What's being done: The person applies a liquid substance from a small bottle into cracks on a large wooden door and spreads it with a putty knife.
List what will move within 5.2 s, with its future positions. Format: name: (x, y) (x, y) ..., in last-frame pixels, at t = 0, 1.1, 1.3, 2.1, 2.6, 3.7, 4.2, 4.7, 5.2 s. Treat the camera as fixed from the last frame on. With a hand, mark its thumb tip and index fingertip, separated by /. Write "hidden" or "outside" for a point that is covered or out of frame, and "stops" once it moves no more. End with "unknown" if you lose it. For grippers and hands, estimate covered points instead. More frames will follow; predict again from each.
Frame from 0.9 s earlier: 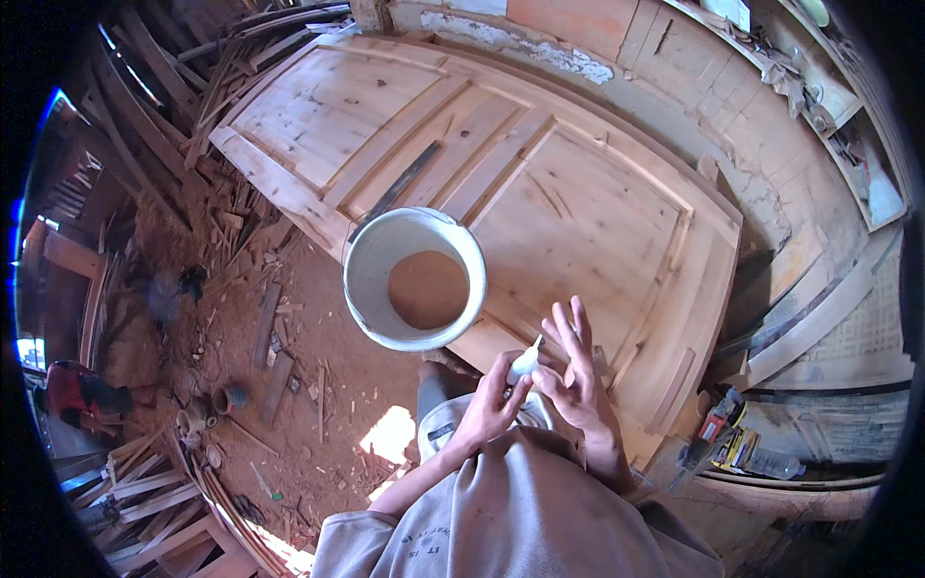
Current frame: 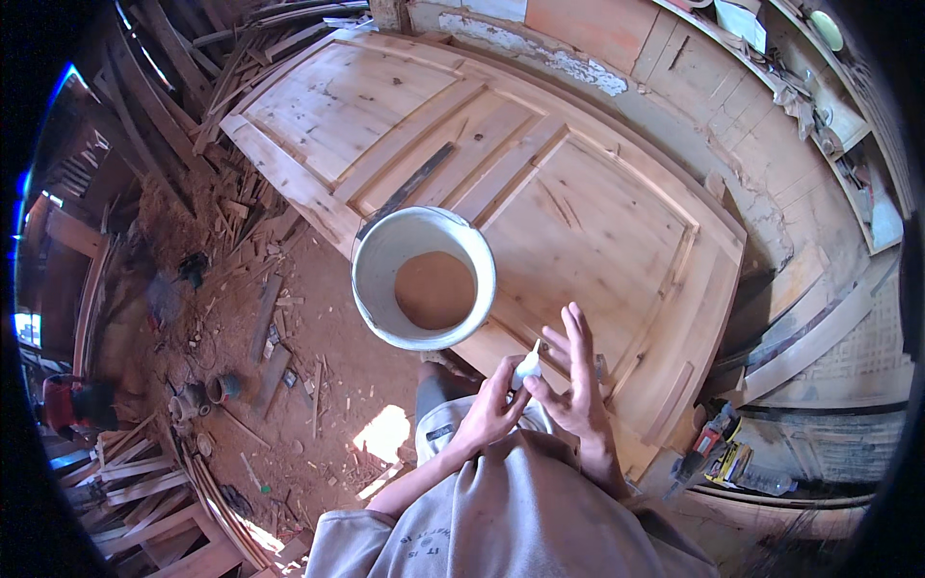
small white glue bottle: (526, 368) (523, 365) (525, 367) (488, 384) (494, 384) (502, 394) (544, 370) (603, 366) (698, 302)
putty knife: hidden hidden hidden (577, 352) (512, 386) (564, 368) (570, 386) (562, 387) (562, 387)
left hand: (534, 385)/(527, 363) (532, 379)/(524, 363) (534, 379)/(527, 360) (489, 378)/(493, 389) (496, 378)/(505, 382) (510, 395)/(505, 391) (548, 371)/(558, 367) (582, 393)/(583, 372) (420, 417)/(420, 418)
right hand: (544, 368)/(560, 335) (537, 361)/(559, 320) (541, 359)/(573, 312) (574, 380)/(582, 344) (518, 405)/(505, 380) (560, 385)/(568, 362) (558, 383)/(541, 378) (615, 362)/(600, 363) (702, 299)/(698, 302)

